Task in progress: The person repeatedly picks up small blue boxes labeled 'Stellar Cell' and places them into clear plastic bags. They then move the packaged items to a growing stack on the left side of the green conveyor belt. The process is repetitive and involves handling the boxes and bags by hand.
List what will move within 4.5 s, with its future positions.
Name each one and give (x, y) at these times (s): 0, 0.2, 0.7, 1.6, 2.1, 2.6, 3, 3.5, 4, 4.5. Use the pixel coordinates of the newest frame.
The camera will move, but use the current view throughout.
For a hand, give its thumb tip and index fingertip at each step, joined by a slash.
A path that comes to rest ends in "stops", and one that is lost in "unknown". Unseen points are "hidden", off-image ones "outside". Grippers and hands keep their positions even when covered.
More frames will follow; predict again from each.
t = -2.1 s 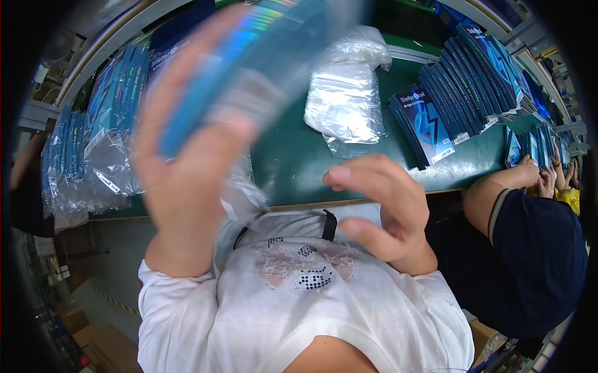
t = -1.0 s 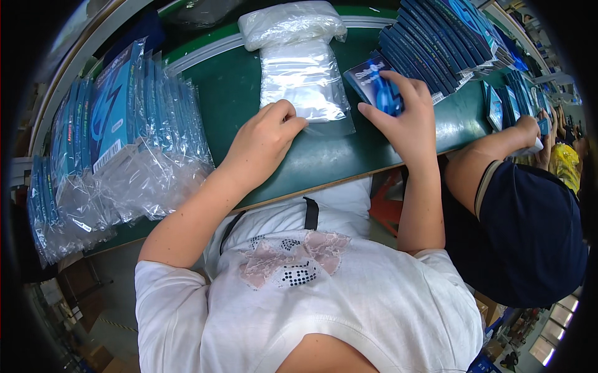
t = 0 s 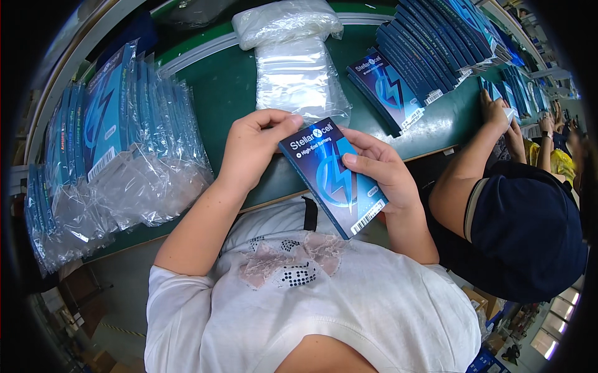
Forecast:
blue Stellar Cell box: (334, 177) (331, 178) (338, 148) (304, 179) (311, 179) (321, 149) (295, 135) (341, 169) (89, 108) (92, 116)
blue Stellar Cell box: (387, 90) (387, 90) (387, 90) (387, 90) (387, 90) (387, 90) (387, 90) (387, 90) (387, 90) (378, 81)
clear plastic bag: (301, 86) (302, 90) (294, 86) (298, 90) (300, 85) (299, 98) (287, 118) (341, 168) (102, 124) (98, 125)
left hand: (294, 121)/(298, 120) (291, 122)/(295, 112) (273, 128)/(282, 112) (267, 113)/(265, 109) (274, 117)/(274, 110) (292, 155)/(300, 141) (274, 120)/(283, 105) (301, 137)/(334, 141) unknown
right hand: (347, 157)/(329, 134) (339, 161)/(327, 137) (354, 136)/(351, 111) (317, 164)/(301, 132) (322, 161)/(309, 129) (334, 140)/(336, 127) (310, 169)/(320, 123) (354, 166)/(348, 153) (327, 187)/(331, 131) (374, 106)/(385, 80)

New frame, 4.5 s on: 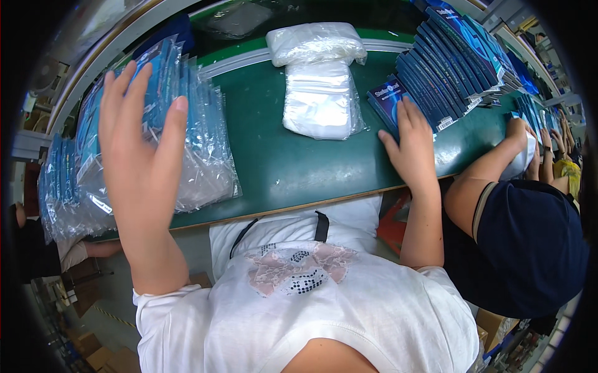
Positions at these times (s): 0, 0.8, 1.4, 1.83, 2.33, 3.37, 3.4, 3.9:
blue Stellar Cell box: (391, 104) (408, 138) (336, 149) (341, 147) (316, 121) (124, 103) (130, 103) (121, 103)
clear plastic bag: (320, 101) (320, 101) (314, 88) (319, 93) (309, 107) (136, 112) (141, 112) (129, 115)
left hand: (168, 101)/(148, 67) (301, 127)/(308, 114) (297, 118)/(301, 105) (306, 126)/(314, 112) (307, 116)/(314, 101) (160, 123)/(126, 78) (167, 126)/(133, 84) (163, 113)/(127, 71)
right hand: (386, 127)/(398, 104) (403, 124)/(419, 110) (345, 134)/(327, 112) (351, 132)/(352, 121) (330, 165)/(348, 116) (331, 180)/(324, 138) (334, 176)/(328, 135) (378, 140)/(389, 116)

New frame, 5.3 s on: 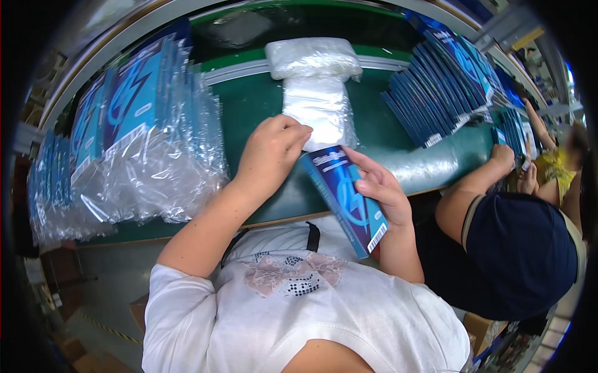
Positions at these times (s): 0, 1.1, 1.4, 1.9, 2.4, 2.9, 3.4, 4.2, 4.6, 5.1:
blue Stellar Cell box: (346, 199) (335, 165) (310, 152) (361, 182) (323, 113) (150, 78) (164, 83) (179, 68) (150, 83) (111, 124)
stack of bagged blue boxes: (149, 135) (149, 135) (149, 135) (149, 135) (149, 135) (149, 135) (149, 135) (170, 131) (150, 130) (125, 152)
clear plastic bag: (318, 114) (326, 124) (300, 133) (361, 185) (321, 121) (162, 89) (173, 102) (186, 86) (158, 103) (113, 137)
left hand: (304, 139)/(308, 131) (310, 158)/(310, 142) (301, 136)/(307, 123) (344, 156)/(356, 177) (303, 187)/(295, 85) (172, 105)/(134, 78) (27, 238)/(31, 194) (116, 163)/(136, 151) (105, 166)/(125, 158) (93, 208)/(100, 195)
right hand: (358, 183)/(340, 150) (350, 159)/(351, 157) (321, 192)/(330, 157) (377, 194)/(368, 188) (322, 279)/(297, 273) (305, 223)/(291, 207) (250, 136)/(257, 114) (220, 120)/(207, 118) (179, 141)/(175, 133) (204, 143)/(211, 136)

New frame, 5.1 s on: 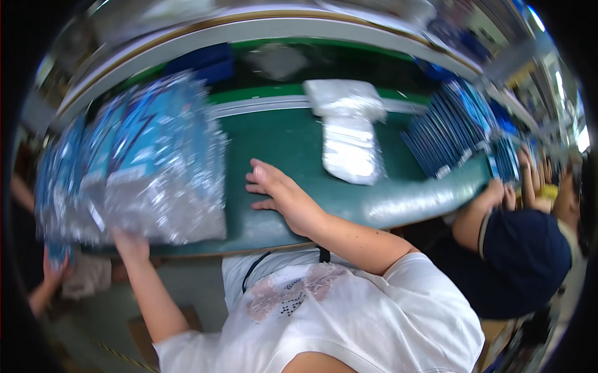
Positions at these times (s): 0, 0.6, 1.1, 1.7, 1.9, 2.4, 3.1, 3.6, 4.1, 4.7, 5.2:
stack of blue Stellar Cell boxes: (448, 126) (437, 129) (425, 131) (430, 137) stops
blue Stellar Cell box: (477, 107) (477, 107) (477, 107) (477, 107) (451, 103) (412, 184) (367, 205) (359, 192) (354, 147) (338, 174) (265, 171)
clear plastic bag: (351, 149) (351, 149) (351, 149) (351, 149) (351, 149) (351, 149) (353, 144) (355, 150) (356, 153) (339, 173) (266, 179)
left hand: (111, 215)/(117, 203) (294, 248)/(284, 253) (326, 182)/(340, 169) (331, 170)/(335, 165) (330, 174)/(338, 169) (339, 167)/(340, 162) (335, 163)/(336, 160) (352, 164)/(346, 153) (354, 188)/(363, 188) (315, 200)/(318, 173) (303, 202)/(296, 164)
right hand: (267, 165)/(258, 160) (415, 171)/(448, 155) (407, 181)/(436, 165) (477, 177)/(480, 172) (447, 118)/(466, 97) (424, 158)/(381, 165) (377, 194)/(368, 175) (374, 190)/(377, 191) (369, 191)/(386, 154) (305, 263)/(286, 248) (463, 121)/(470, 98)

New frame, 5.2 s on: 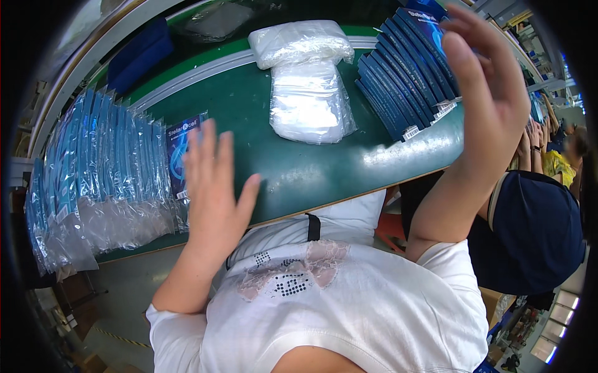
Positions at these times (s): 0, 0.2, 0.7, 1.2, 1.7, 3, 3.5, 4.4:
blue Stellar Cell box: (430, 42) (432, 34) (407, 134) (318, 177) (319, 146) (180, 149) (180, 158) (180, 158)
blue Stellar Cell box: hidden hidden (436, 53) (436, 53) (436, 53) (436, 53) (436, 53) (315, 192)
clear plastic bag: (310, 103) (310, 103) (310, 103) (313, 98) (317, 106) (185, 156) (182, 170) (182, 170)
left hand: (249, 176)/(230, 136) (279, 142)/(291, 126) (281, 134)/(288, 123) (277, 133)/(279, 126) (283, 137)/(279, 127) (210, 182)/(186, 152) (272, 167)/(283, 141) (288, 143)/(291, 135)
right hand: (447, 43)/(456, 13) (412, 48)/(438, 24) (442, 103)/(380, 88) (328, 159)/(305, 136) (334, 140)/(334, 145) (271, 211)/(249, 179) (442, 28)/(467, 15) (327, 176)/(307, 147)

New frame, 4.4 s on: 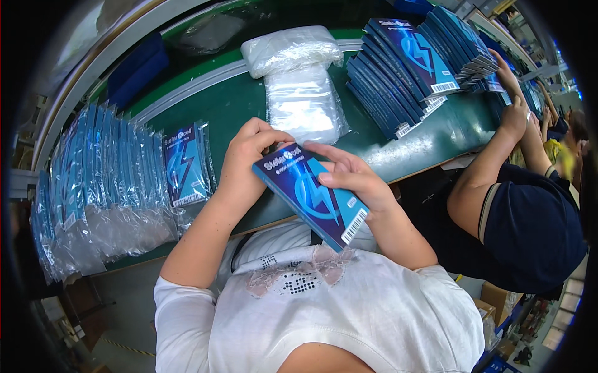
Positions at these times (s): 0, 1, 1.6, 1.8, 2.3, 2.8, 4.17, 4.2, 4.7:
blue Stellar Cell box: (313, 194) (275, 149) (261, 164) (192, 163) (184, 170) stops
blue Stellar Cell box: (417, 56) (417, 56) (417, 56) (417, 56) (409, 46) (371, 147) (298, 166) (298, 165) (351, 181)
clear plastic bag: (304, 108) (266, 136) (256, 177) (197, 173) (188, 180) stops
clear plastic bag: hidden hidden (303, 108) (303, 108) (303, 108) (301, 109) (286, 127) (284, 127) (355, 161)
left hand: (286, 147)/(289, 140) (267, 164)/(280, 143) (231, 187)/(236, 151) (201, 183)/(186, 149) (278, 150)/(288, 139) (285, 141)/(284, 136) (282, 146)/(283, 133) (283, 148)/(287, 135) (285, 164)/(321, 183)
right hand: (324, 178)/(304, 151) (298, 181)/(305, 130) (252, 262)/(224, 210) (293, 201)/(280, 160) (392, 58)/(426, 34) (384, 132)/(350, 122) (315, 163)/(320, 155) (309, 168)/(315, 155) (406, 134)/(410, 124)

